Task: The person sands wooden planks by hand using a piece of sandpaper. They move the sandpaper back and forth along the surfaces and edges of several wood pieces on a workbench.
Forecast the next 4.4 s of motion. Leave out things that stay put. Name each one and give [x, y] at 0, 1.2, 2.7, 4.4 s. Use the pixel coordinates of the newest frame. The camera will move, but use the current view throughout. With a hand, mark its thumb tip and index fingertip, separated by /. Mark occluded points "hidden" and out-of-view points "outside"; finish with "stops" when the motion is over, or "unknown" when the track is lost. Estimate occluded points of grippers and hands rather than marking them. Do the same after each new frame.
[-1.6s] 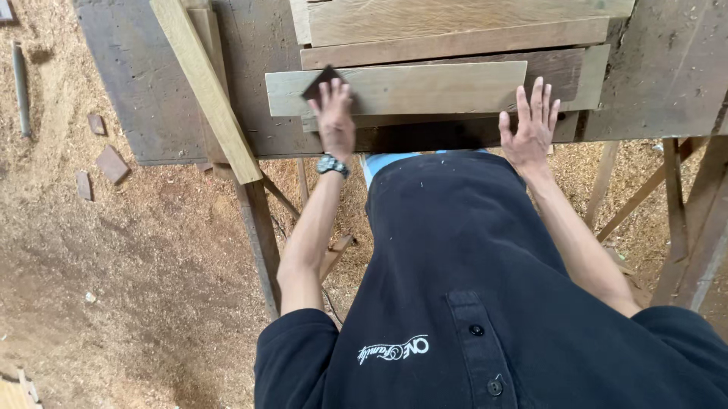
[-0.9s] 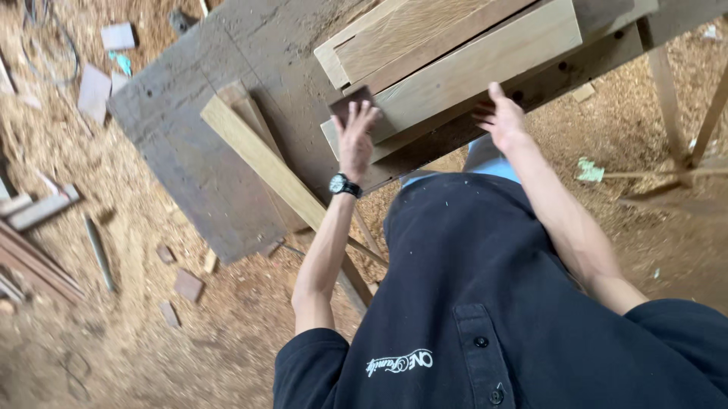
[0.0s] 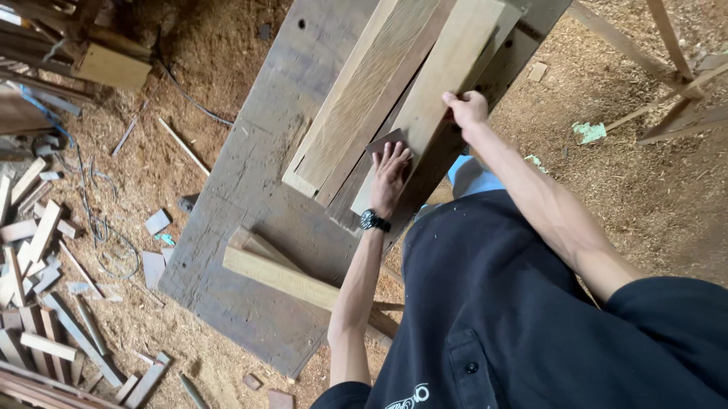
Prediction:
dark brown sandpaper piece: [388, 147] [360, 172] [403, 94] [409, 104]
pale flat wooden plank: [428, 102] [378, 142] [367, 144] [374, 144]
left hand: [403, 166]/[407, 151] [368, 196]/[367, 185] [367, 199]/[343, 171] [356, 195]/[350, 175]
right hand: [447, 94]/[452, 99] [376, 196]/[362, 176] [409, 125]/[391, 101] [422, 119]/[406, 104]

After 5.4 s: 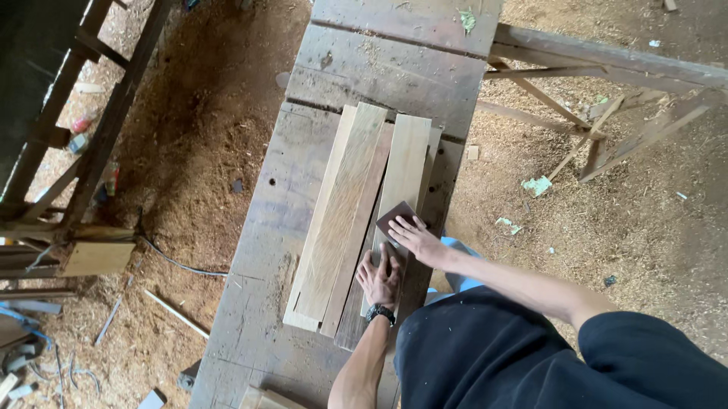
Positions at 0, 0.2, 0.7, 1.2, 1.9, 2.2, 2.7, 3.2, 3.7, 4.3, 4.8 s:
dark brown sandpaper piece: [396, 220] [405, 158] [395, 230] [396, 232] [386, 206] [398, 127] [393, 172] [374, 239] [378, 225] [384, 207] [389, 145]
pale flat wooden plank: [396, 214] [395, 213] [392, 215] [395, 218] [386, 225] [389, 221] [390, 223] [380, 222] [381, 234] [388, 230] [393, 230]
left hand: [394, 261]/[383, 244] [393, 260]/[382, 244] [392, 266]/[379, 248] [394, 268]/[382, 248] [388, 265]/[376, 247] [389, 269]/[377, 251] [389, 269]/[377, 250] [382, 271]/[370, 254] [382, 274]/[357, 258] [387, 272]/[363, 255] [390, 275]/[364, 258]
right hand: [414, 239]/[388, 229] [417, 184]/[396, 164] [406, 250]/[391, 233] [406, 253]/[387, 237] [402, 223]/[382, 216] [406, 148]/[389, 134] [413, 183]/[389, 179] [394, 256]/[371, 247] [393, 237]/[369, 233] [406, 224]/[379, 220] [398, 160]/[380, 156]

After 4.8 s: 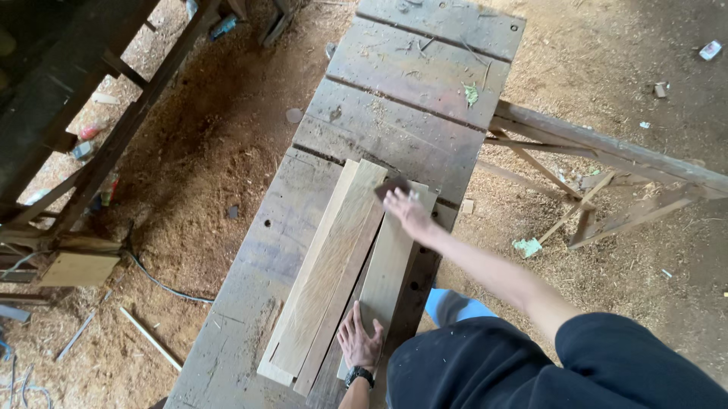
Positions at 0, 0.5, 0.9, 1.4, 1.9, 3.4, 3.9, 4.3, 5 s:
dark brown sandpaper piece: [394, 190] [374, 226] [368, 266] [388, 263] [405, 267] [394, 205] [394, 244] [412, 237] [398, 268]
pale flat wooden plank: [387, 276] [380, 284] [386, 258] [397, 259] [415, 260] [398, 273] [403, 273] [404, 275] [408, 268]
left hand: [377, 323]/[354, 301] [377, 325]/[353, 305] [381, 303]/[357, 287] [392, 307]/[368, 287] [405, 309]/[384, 288] [387, 318]/[366, 298] [392, 319]/[370, 299] [395, 321]/[375, 300] [397, 320]/[377, 299]
right hand: [400, 206]/[383, 199] [382, 240]/[365, 234] [379, 287]/[364, 280] [399, 283]/[381, 273] [415, 287]/[398, 277] [394, 227]/[386, 224] [396, 273]/[382, 263] [411, 264]/[398, 256] [405, 289]/[393, 281]

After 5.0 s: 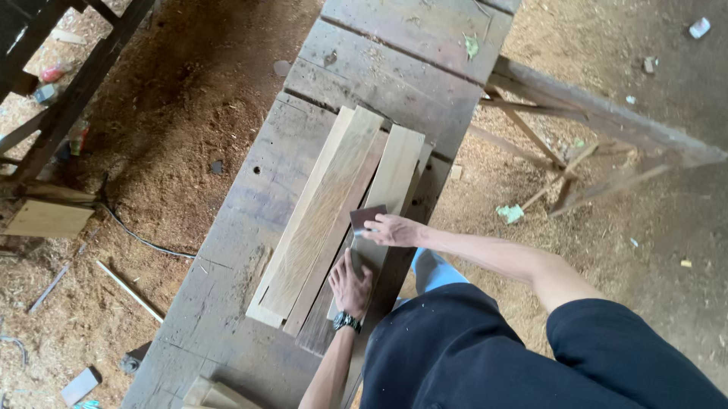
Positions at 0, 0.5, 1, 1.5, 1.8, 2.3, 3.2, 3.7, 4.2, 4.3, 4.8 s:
dark brown sandpaper piece: [369, 219] [377, 170] [381, 155] [359, 172] [343, 223] [363, 194] [377, 120] [376, 160] [410, 164] [408, 189] [444, 158]
pale flat wooden plank: [378, 219] [364, 232] [366, 233] [360, 229] [359, 227] [363, 237] [372, 228] [376, 229] [393, 235] [400, 234] [421, 232]
left hand: [367, 269]/[346, 249] [352, 280]/[331, 259] [354, 277]/[333, 257] [354, 272]/[334, 255] [353, 270]/[331, 254] [353, 276]/[333, 257] [362, 279]/[340, 261] [364, 272]/[346, 255] [378, 282]/[361, 263] [384, 281]/[365, 262] [408, 287]/[389, 269]
right hand: [376, 240]/[363, 233] [366, 192]/[363, 183] [373, 172]/[364, 163] [352, 190]/[347, 191] [347, 231]/[336, 232] [363, 199]/[352, 195] [375, 133]/[365, 126] [372, 176]/[362, 168] [397, 186]/[390, 176] [395, 209]/[389, 198] [430, 172]/[423, 169]

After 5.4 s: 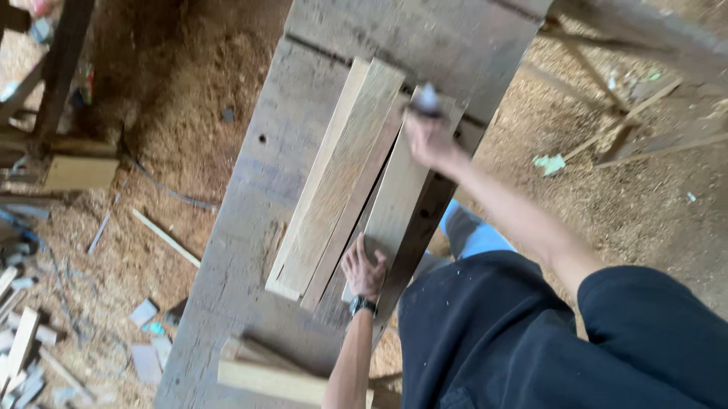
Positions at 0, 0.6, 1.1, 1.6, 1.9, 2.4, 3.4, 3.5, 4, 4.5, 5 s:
dark brown sandpaper piece: [424, 102] [411, 114] [393, 132] [373, 151] [361, 217] [372, 220] [386, 103] [379, 146] [382, 147] [397, 123] [374, 165]
pale flat wooden plank: [398, 195] [378, 218] [374, 214] [359, 208] [358, 197] [360, 194] [359, 207] [360, 207] [362, 219] [366, 211] [357, 225]
left hand: [377, 252]/[359, 233] [361, 265]/[342, 246] [364, 262]/[344, 245] [349, 246]/[332, 232] [343, 240]/[331, 226] [348, 235]/[335, 221] [344, 249]/[327, 235] [345, 246]/[327, 231] [344, 248]/[327, 233] [352, 255]/[338, 239] [368, 246]/[341, 224]
right hand: [417, 130]/[408, 118] [397, 127]/[392, 119] [377, 147]/[374, 137] [362, 175]/[357, 158] [359, 231]/[349, 223] [366, 240]/[357, 229] [379, 130]/[369, 118] [383, 166]/[363, 156] [381, 161]/[361, 154] [385, 143]/[372, 132] [364, 183]/[354, 173]

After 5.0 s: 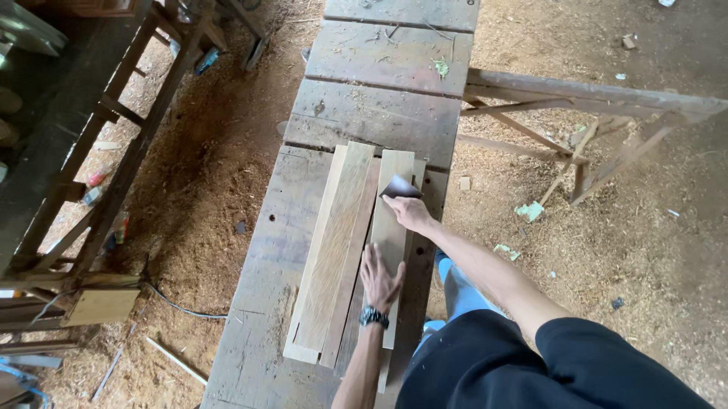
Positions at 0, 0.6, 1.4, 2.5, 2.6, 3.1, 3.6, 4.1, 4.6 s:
dark brown sandpaper piece: [399, 189] [404, 200] [413, 210] [414, 171] [417, 153] [422, 138] [417, 126] [411, 140] [417, 142]
pale flat wooden plank: [388, 245] [383, 252] [388, 240] [388, 236] [388, 238] [393, 234] [395, 231] [398, 235] [397, 237]
left hand: [401, 265]/[373, 246] [391, 254]/[375, 236] [395, 242]/[382, 223] [395, 237]/[382, 218] [394, 238]/[383, 218] [397, 237]/[385, 218] [400, 238]/[386, 219] [402, 242]/[387, 223] [403, 245]/[391, 225]
right hand: [391, 206]/[381, 198] [398, 217]/[388, 208] [407, 229]/[398, 217] [403, 182]/[399, 170] [406, 167]/[399, 159] [411, 156]/[406, 147] [407, 135]/[406, 136] [400, 146]/[392, 149] [404, 139]/[401, 132]

